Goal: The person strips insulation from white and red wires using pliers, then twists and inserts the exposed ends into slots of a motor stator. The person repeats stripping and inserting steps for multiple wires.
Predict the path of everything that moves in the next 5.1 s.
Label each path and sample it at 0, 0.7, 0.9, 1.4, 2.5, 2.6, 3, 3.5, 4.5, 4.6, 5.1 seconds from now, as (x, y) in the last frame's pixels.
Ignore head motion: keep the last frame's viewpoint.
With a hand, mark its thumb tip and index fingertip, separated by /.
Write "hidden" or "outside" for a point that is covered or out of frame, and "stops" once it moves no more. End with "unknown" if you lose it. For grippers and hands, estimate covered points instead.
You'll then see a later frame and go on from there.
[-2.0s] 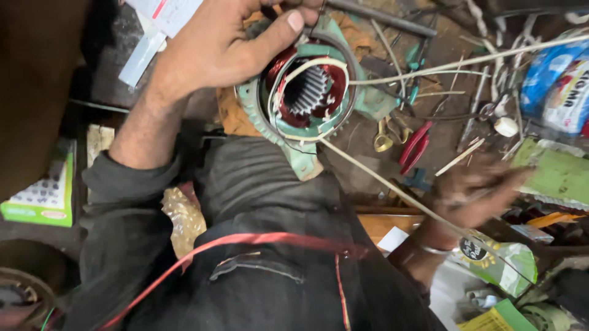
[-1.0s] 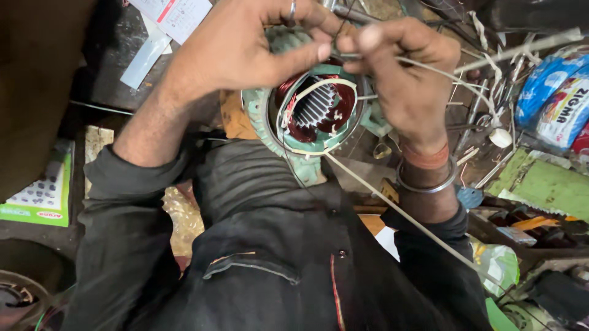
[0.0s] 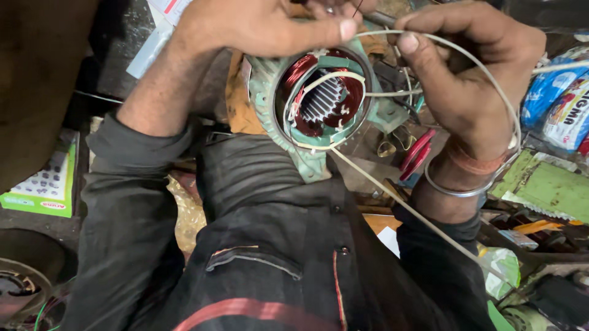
green motor stator: (320, 97) (319, 99) (319, 99) (320, 98) (318, 99) (318, 96) (313, 93) (308, 90) (253, 94) stops
white insulation sleeve: (479, 63) (483, 75) (485, 75) (462, 88) (458, 4) (470, 0) outside outside (407, 217) (404, 202) (399, 180)
thin copper lead wire: (357, 9) (356, 8) (356, 10) (360, 7) outside outside (361, 11) (356, 12) hidden hidden hidden
left hand: (351, 34)/(360, 14) (336, 35)/(349, 19) (334, 39)/(348, 22) (338, 37)/(350, 20) (336, 49)/(349, 31) (336, 46)/(352, 27) (336, 42)/(349, 24) (320, 37)/(329, 10) (406, 232)/(415, 223) (402, 232)/(409, 222) (395, 190)/(395, 184)
right hand: (407, 40)/(414, 32) (403, 49)/(412, 46) (405, 52)/(410, 42) (383, 53)/(390, 47) (359, 19)/(357, 12) (375, 5)/outside outside outside (404, 229)/(399, 229) (402, 230)/(398, 231) (414, 177)/(404, 178)

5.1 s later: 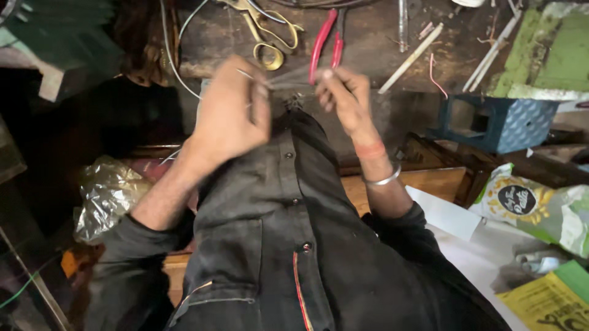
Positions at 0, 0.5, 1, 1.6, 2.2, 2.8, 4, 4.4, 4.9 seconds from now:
white insulation sleeve: (285, 83) (197, 6) outside (281, 19) outside outside (275, 48) (287, 31) (295, 45)
white insulation sleeve: hidden hidden hidden hidden hidden hidden (360, 10) outside (291, 40)
black cutting pliers: (267, 9) outside (269, 63) (274, 78) (274, 76) hidden outside outside hidden
left hand: (259, 91)/(257, 83) (189, 34)/(197, 43) (225, 17)/(236, 27) (247, 35)/(255, 34) (260, 9)/(246, 32) (368, 2)/outside outside (292, 26)/(290, 31) (293, 52)/(294, 49)
right hand: (324, 78)/(314, 85) (256, 1)/outside (288, 102)/(264, 70) (285, 118)/(264, 84) (283, 97)/(278, 98) outside (339, 66)/(332, 55) (312, 54)/(306, 49) (302, 73)/(297, 74)

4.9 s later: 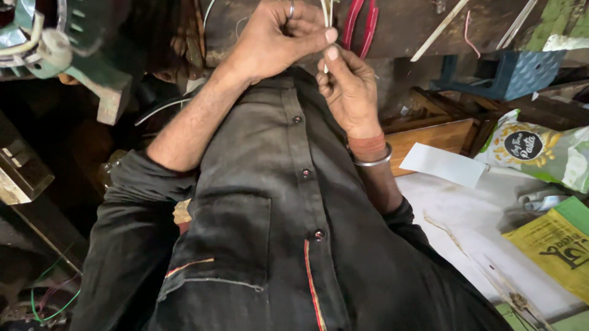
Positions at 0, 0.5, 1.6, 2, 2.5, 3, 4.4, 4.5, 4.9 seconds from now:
white insulation sleeve: (329, 23) (316, 39) (287, 28) (285, 35) (269, 62) (255, 56) hidden hidden hidden
white insulation sleeve: (325, 18) (318, 49) (282, 41) (277, 51) (266, 71) (253, 63) hidden hidden hidden
black cutting pliers: hidden hidden outside outside (359, 9) outside hidden hidden hidden
left hand: (332, 33)/(331, 29) outside/(328, 9) outside outside (324, 3)/(331, 13) outside/(310, 6) outside outside unknown
right hand: (335, 52)/(328, 53) (324, 96)/(321, 97) outside (366, 29)/(340, 4) (372, 40)/(341, 22) (355, 12)/(345, 24) outside outside outside

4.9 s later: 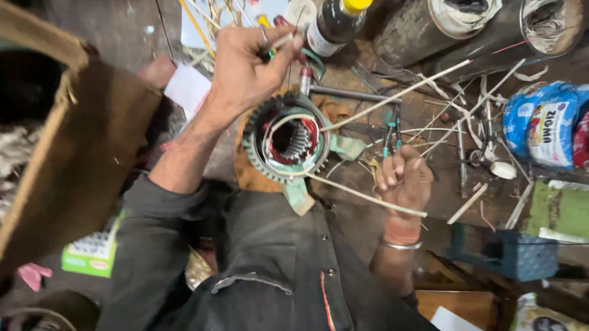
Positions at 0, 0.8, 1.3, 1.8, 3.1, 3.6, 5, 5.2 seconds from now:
white insulation sleeve: (281, 41) outside outside outside outside outside outside outside
thin copper lead wire: (285, 81) outside outside outside hidden hidden hidden hidden
left hand: (294, 43)/(296, 32) outside outside outside outside outside outside outside
right hand: (418, 164)/(405, 149) outside outside outside outside outside unknown

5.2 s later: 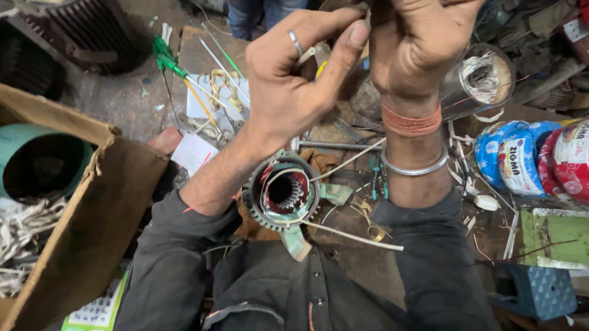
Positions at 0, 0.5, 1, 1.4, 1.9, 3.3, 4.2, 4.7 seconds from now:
white insulation sleeve: (308, 53) (344, 27) (336, 45) (344, 56) (301, 85) hidden (212, 151) (279, 98)
white insulation sleeve: hidden hidden (435, 2) (422, 13) (370, 35) (287, 131) (307, 114) hidden
thin copper lead wire: hidden (427, 1) (426, 10) (362, 59) (334, 64) hidden hidden hidden
thin copper lead wire: hidden hidden hidden hidden hidden (210, 224) (210, 224) (219, 209)
left hand: (355, 29)/(352, 19) (405, 18)/(405, 4) (405, 27)/(407, 15) (398, 36)/(396, 16) (327, 79)/(324, 69) (278, 171)/(267, 148) (236, 143)/(239, 131) (269, 109)/(298, 111)

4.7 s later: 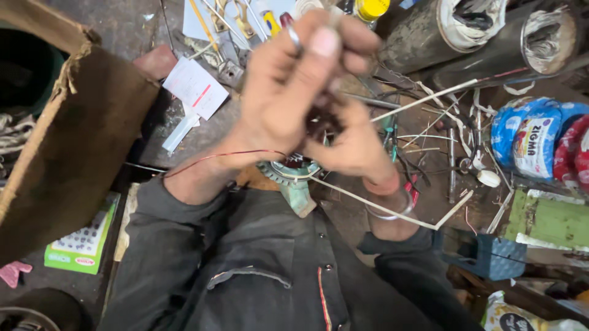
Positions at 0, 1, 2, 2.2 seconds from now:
white insulation sleeve: (333, 18) outside outside (492, 25)
thin copper lead wire: (225, 154) outside (404, 18) hidden
left hand: (319, 33)/(352, 43) (567, 40)/outside (392, 38)/(398, 30) (361, 65)/(356, 24)
right hand: (305, 131)/(308, 100) outside (427, 9)/outside (371, 33)/(375, 24)

